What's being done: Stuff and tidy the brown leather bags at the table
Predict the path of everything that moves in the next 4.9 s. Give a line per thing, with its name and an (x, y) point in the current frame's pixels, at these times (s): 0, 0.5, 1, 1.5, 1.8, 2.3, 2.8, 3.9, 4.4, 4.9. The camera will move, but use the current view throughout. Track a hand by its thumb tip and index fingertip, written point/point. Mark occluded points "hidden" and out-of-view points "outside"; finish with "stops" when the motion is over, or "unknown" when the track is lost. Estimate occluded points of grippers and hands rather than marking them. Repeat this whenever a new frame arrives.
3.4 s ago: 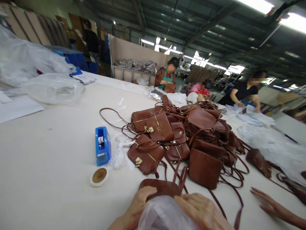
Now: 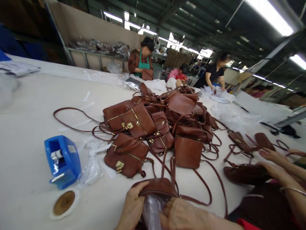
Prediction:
brown leather handbag: (155, 194) (154, 192) (156, 190) (157, 190) (159, 191) (154, 191) (163, 192) (165, 194) (164, 194) (153, 191)
clear plastic stuffing: (153, 212) (153, 212) (157, 210) (157, 210) (160, 212) (154, 185) (165, 196) (160, 194) (160, 194) (156, 201)
left hand: (143, 197)/(150, 180) (149, 196)/(154, 181) (145, 187)/(151, 178) (143, 188)/(149, 188) (147, 193)/(157, 185) (150, 190)/(154, 172) (151, 195)/(161, 178) (151, 188)/(157, 175) (154, 184)/(162, 176) (146, 192)/(154, 185)
right hand: (167, 223)/(166, 223) (166, 215)/(163, 210) (168, 216)/(165, 213) (162, 201)/(159, 199) (163, 197)/(157, 193) (159, 194)/(159, 179) (174, 220)/(170, 187) (170, 206)/(173, 187) (163, 207)/(166, 193) unknown

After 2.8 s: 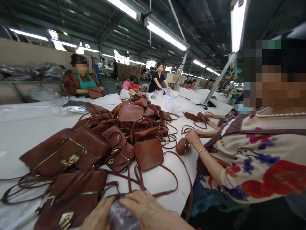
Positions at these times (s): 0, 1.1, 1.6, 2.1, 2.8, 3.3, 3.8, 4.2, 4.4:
brown leather handbag: (120, 214) (130, 213) (129, 213) (120, 219) outside outside outside outside outside
clear plastic stuffing: (123, 216) (124, 217) (125, 217) (126, 228) outside outside outside outside outside
left hand: (107, 227)/(121, 198) (111, 218)/(117, 198) (112, 211)/(121, 196) (110, 226)/(121, 211) outside/(104, 211) outside outside/(96, 228) outside outside
right hand: outside/(122, 203) (137, 222)/(140, 198) (133, 228)/(137, 209) unknown

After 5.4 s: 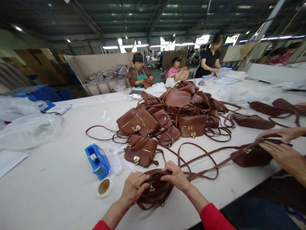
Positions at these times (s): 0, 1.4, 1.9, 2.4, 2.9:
left hand: (148, 184)/(150, 178) (160, 195)/(160, 171) (164, 189)/(169, 181) (159, 190)/(155, 170) (157, 179)/(160, 177)
right hand: (161, 179)/(162, 174) (174, 178)/(174, 179) (175, 175)/(174, 177) (169, 176)/(169, 178) (162, 185)/(159, 180)

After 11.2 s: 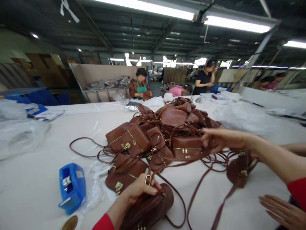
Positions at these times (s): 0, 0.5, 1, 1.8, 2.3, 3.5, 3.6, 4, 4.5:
brown leather handbag: (148, 210) (158, 198) (153, 200) (152, 200) (151, 201) (150, 204) (151, 203) (152, 198) (143, 208)
left hand: (157, 195)/(153, 190) (171, 191)/(167, 187) (156, 192)/(159, 175) (169, 180)/(166, 170) (161, 193)/(157, 178) outside/(134, 228) outside/(133, 229) (129, 226)/(131, 222) (166, 189)/(160, 175)
right hand: (205, 130)/(202, 144) (165, 176)/(158, 172) (177, 165)/(173, 168) (178, 171)/(175, 174) (171, 181)/(167, 175) (169, 180)/(166, 180) (168, 180)/(166, 180) (169, 182)/(166, 180) (170, 186)/(168, 185)

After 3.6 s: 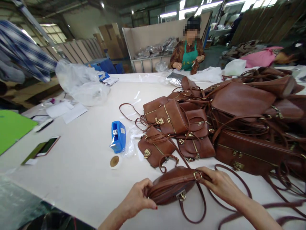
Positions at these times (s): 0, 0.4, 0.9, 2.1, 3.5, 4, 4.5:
brown leather handbag: (172, 186) (175, 182) (164, 185) (170, 182) hidden (187, 185) (182, 186)
left hand: (159, 212)/(152, 195) (149, 190)/(151, 189) (194, 184)/(191, 168) (200, 179)/(198, 172) unknown
right hand: (199, 177)/(196, 174) (199, 178)/(196, 174) (200, 185)/(197, 181) (208, 178)/(200, 170) (244, 153)/(236, 153) (207, 181)/(201, 171) (250, 190)/(240, 182)

